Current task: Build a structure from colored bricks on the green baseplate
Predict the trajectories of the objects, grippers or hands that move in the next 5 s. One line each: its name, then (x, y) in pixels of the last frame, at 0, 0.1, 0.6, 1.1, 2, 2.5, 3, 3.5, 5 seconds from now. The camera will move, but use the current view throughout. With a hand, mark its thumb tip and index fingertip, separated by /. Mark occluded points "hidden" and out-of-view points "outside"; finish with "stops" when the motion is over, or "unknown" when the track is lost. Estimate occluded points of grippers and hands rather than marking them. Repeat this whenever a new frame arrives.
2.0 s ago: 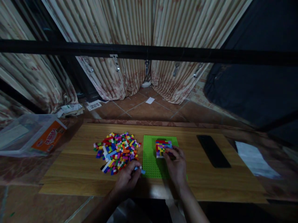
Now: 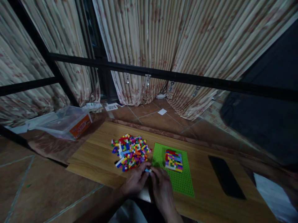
long light blue brick: (149, 171) (148, 171) (148, 171) (150, 174) (150, 174) (150, 173) (150, 173) (151, 171) (178, 166)
small pale brick: (147, 170) (146, 171) (149, 171) (174, 167) (176, 163) (175, 163) (176, 163) hidden hidden
left hand: (148, 173)/(151, 166) (147, 174)/(151, 165) (148, 173)/(152, 171) (149, 173)/(151, 173) (149, 173)/(151, 171) (149, 172)/(151, 171) (149, 172)/(151, 170) (150, 173)/(151, 172) (165, 167)/(165, 164)
right hand: (153, 173)/(148, 169) (152, 174)/(148, 171) (152, 173)/(149, 173) (176, 170)/(174, 166) (178, 166)/(177, 164) (177, 164)/(176, 164) (178, 165)/(176, 164) (167, 176)/(164, 170) (185, 170)/(186, 167)

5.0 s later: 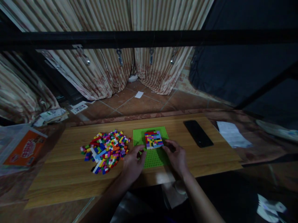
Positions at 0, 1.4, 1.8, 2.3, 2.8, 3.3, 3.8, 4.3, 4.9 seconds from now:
left hand: (144, 152)/(145, 148) (142, 147)/(141, 144) (123, 166)/(127, 160) (152, 150)/(153, 147) (150, 150)/(153, 150) (125, 158)/(129, 154) (126, 153)/(130, 152) (123, 149)/(127, 149) (125, 147)/(129, 146)
right hand: (164, 146)/(165, 142) (168, 142)/(162, 144) (169, 145)/(167, 145) (163, 147)/(159, 146) (165, 147)/(161, 144) (173, 143)/(170, 142) (173, 143)/(169, 142) stops

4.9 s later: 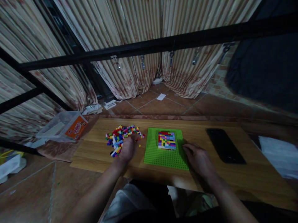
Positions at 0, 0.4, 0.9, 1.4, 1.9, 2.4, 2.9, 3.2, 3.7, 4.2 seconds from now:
small yellow brick: (136, 140) (158, 141) (163, 141) (163, 141) hidden hidden hidden hidden hidden hidden
left hand: (139, 140)/(142, 141) (156, 142)/(161, 143) (162, 144)/(166, 139) (160, 143)/(166, 137) (162, 140)/(160, 133) (163, 142)/(160, 135) (134, 140)/(138, 137) (135, 142)/(139, 141) (149, 143)/(153, 143) (160, 144)/(163, 145)

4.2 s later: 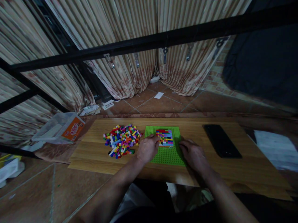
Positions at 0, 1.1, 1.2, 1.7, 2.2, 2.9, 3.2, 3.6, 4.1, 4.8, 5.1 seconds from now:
small orange brick: hidden hidden hidden hidden hidden (137, 145) (138, 144) (152, 146) (160, 143) (160, 142) hidden
left hand: (157, 142)/(160, 142) (156, 139)/(156, 137) (158, 138)/(156, 136) (160, 139)/(157, 135) (153, 134)/(153, 132) (136, 146)/(139, 145) (138, 145)/(140, 146) (151, 148)/(154, 149) (159, 145)/(162, 144) (159, 144)/(161, 145) (158, 142)/(160, 144)

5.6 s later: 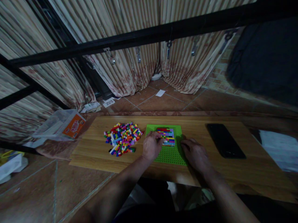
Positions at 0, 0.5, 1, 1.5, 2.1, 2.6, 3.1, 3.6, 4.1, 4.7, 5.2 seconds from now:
left hand: (162, 139)/(161, 139) (156, 138)/(157, 140) (137, 139)/(139, 139) (139, 139)/(141, 138) (148, 141)/(151, 142) (156, 140)/(159, 139) (158, 141)/(159, 140) (158, 137)/(159, 137) (158, 137)/(159, 136) (135, 143)/(138, 141) (132, 152)/(135, 149)

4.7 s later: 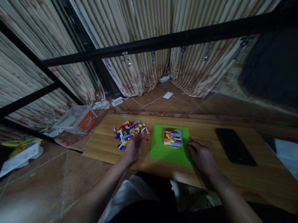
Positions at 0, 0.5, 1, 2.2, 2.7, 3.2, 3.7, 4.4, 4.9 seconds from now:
small purple brick: hidden hidden hidden hidden hidden hidden hidden (138, 140) (164, 143)
left hand: (144, 140)/(146, 139) (139, 148)/(143, 146) (143, 145)/(145, 142) (142, 142)/(145, 139) (142, 144)/(145, 139) (140, 143)/(143, 141) (139, 145)/(145, 143) (140, 142)/(140, 138) (163, 144)/(165, 144)

